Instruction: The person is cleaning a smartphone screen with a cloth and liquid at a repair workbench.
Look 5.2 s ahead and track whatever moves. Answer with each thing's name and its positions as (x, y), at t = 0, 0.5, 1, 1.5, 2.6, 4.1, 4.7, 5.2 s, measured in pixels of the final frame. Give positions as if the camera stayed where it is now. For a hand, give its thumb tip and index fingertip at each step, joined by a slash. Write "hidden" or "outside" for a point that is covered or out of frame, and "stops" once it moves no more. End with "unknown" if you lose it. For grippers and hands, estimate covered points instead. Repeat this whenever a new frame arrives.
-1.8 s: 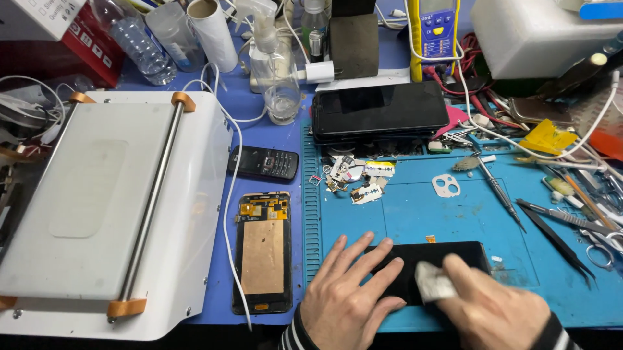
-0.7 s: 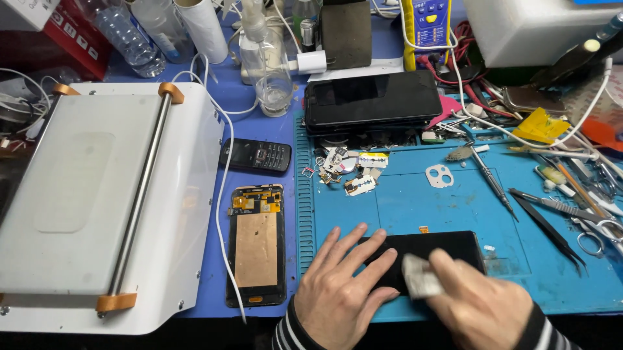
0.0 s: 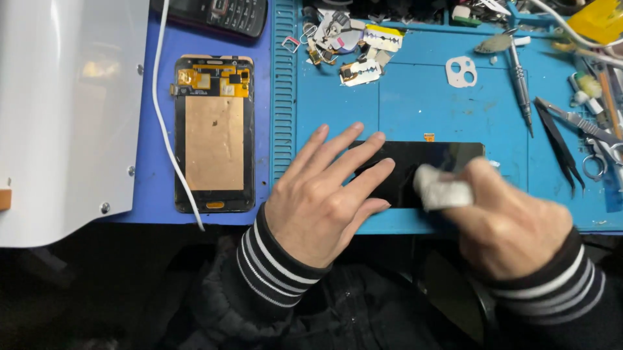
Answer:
white cleaning cloth: (443, 190) (435, 200) (430, 174) (428, 164) (436, 197) (438, 184) (427, 202) (446, 217)
right hand: (461, 194)/(439, 175) (458, 219)/(423, 188) (454, 185)/(420, 158) (451, 170)/(422, 154) (465, 217)/(441, 204) (461, 195)/(430, 178) (445, 214)/(426, 193) (465, 235)/(441, 211)

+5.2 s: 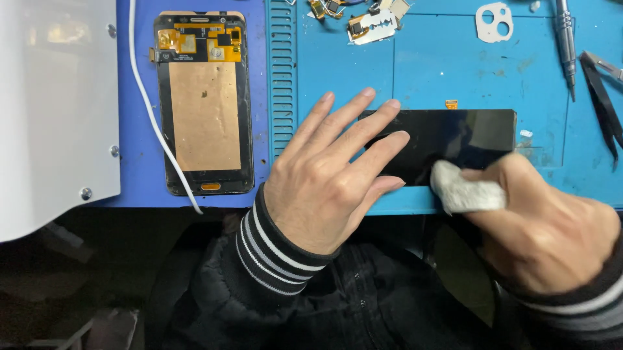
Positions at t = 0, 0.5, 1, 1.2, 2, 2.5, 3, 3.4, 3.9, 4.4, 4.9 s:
white cleaning cloth: (465, 191) (457, 176) (510, 214) (505, 199) (438, 211) (459, 195) (495, 186) (454, 177) (487, 166) (517, 182) (470, 309)
black notched smartphone screen: (437, 147) (434, 149) (432, 149) (435, 150) (433, 150) (434, 151) (433, 151) (432, 152) (433, 149) (431, 149) (425, 150)
right hand: (486, 210)/(461, 184) (487, 193)/(452, 167) (499, 248)/(479, 204) (487, 205)/(508, 195) (451, 221)/(440, 209) (484, 213)/(453, 185) (522, 209)/(472, 176) (484, 197)/(453, 178) (512, 189)/(479, 165) (502, 184)/(505, 185) (474, 328)/(453, 315)

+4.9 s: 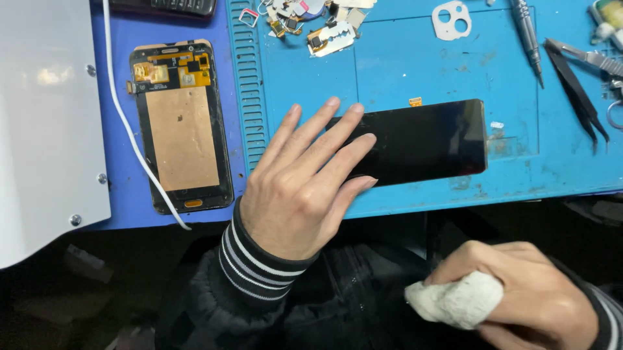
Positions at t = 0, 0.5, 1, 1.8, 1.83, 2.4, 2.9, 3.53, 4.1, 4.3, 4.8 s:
white cleaning cloth: (456, 299) (399, 212) (411, 206) (313, 237) (305, 245) outside (177, 313) (216, 275) (266, 266) (288, 276) (380, 212)
black notched smartphone screen: (408, 144) (397, 98) stops
left hand: (369, 181)/(370, 139) (402, 221)/(423, 209) (423, 256)/(397, 225) (281, 255)/(281, 228) (260, 260)/(268, 231) outside/(72, 286) (120, 324)/(169, 268) (179, 265)/(219, 242) (235, 259)/(267, 241) (259, 256)/(287, 247) (387, 200)/(378, 166)
right hand: (462, 318)/(438, 306) (390, 214)/(375, 191) (435, 89)/outside unknown

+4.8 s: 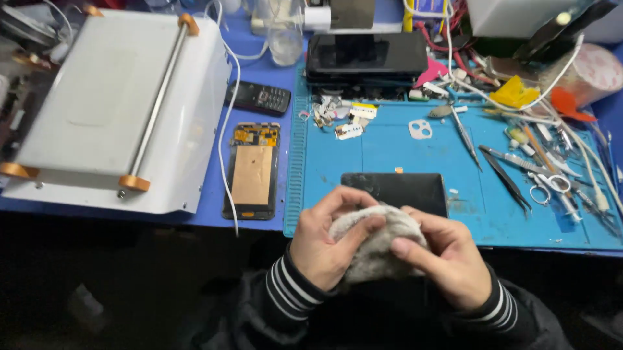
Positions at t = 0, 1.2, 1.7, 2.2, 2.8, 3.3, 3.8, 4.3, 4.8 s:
white cleaning cloth: (378, 243) (450, 268) (424, 224) (404, 230) (405, 227) (390, 239) (440, 237) (422, 250) (410, 240)
black notched smartphone screen: (394, 194) (394, 194) (389, 208) stops
left hand: (379, 224)/(374, 208) (426, 291)/(414, 287) (362, 251)/(351, 205) (345, 218)/(351, 206) (345, 219)/(348, 220) (346, 219)/(345, 224) (347, 220)/(341, 231) (345, 221)/(341, 233) (341, 221)/(337, 233)
right hand: (397, 247)/(382, 234) (432, 287)/(432, 272) (434, 234)/(426, 219) (411, 238)/(400, 220) (414, 233)/(401, 215) (397, 244)/(391, 232) (439, 251)/(434, 232) (438, 262)/(423, 243) (423, 253)/(403, 233)

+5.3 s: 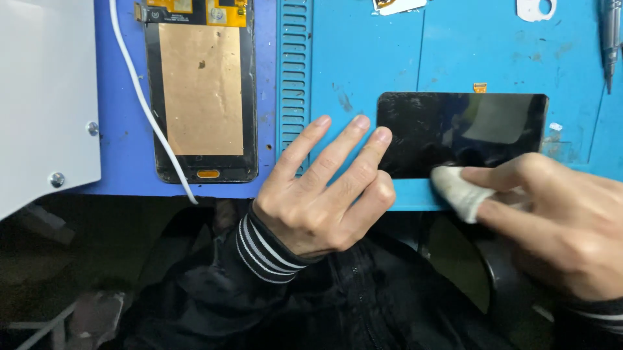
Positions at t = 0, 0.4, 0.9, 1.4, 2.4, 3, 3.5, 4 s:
white cleaning cloth: (460, 192) (447, 191) (438, 191) (398, 189) (453, 190) (459, 180) (403, 181) (544, 171)
black notched smartphone screen: (460, 135) (459, 134) (456, 133) (456, 133) (451, 131) (458, 132) (464, 131) (486, 135)
left hand: (377, 156)/(368, 177) (372, 154)/(366, 179) (373, 167)/(361, 189) (380, 170)/(362, 183) (380, 165)/(367, 178) (367, 170)/(380, 176) (364, 179)/(382, 180) (373, 182)/(381, 185)
right hand: (499, 230)/(468, 199) (471, 214)/(448, 187) (468, 222)/(427, 180) (422, 205)/(405, 186) (473, 209)/(460, 190) (479, 214)/(430, 174) (442, 200)/(413, 175) (517, 150)/(505, 162)

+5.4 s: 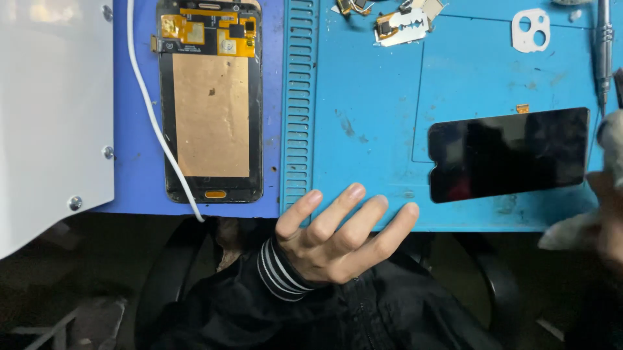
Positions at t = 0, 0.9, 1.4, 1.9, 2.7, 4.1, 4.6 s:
white cleaning cloth: (596, 199) (559, 141) (529, 120) (480, 172) (436, 188) (474, 205) (443, 204)
black notched smartphone screen: (508, 156) (479, 160) (469, 140) (492, 153) (494, 161) (488, 161) (488, 161)
left hand: (393, 202)/(409, 205) (443, 214)/(442, 199) (416, 185)/(430, 186) (428, 201)/(445, 190) (418, 201)/(426, 200) (409, 192)/(410, 214) (406, 200)/(406, 217)
right hand: (577, 182)/(601, 147) (502, 204)/(542, 142) (490, 187)/(517, 129) (508, 204)/(487, 173) (475, 209)/(454, 185) (478, 227)/(457, 205) (484, 219)/(460, 194)

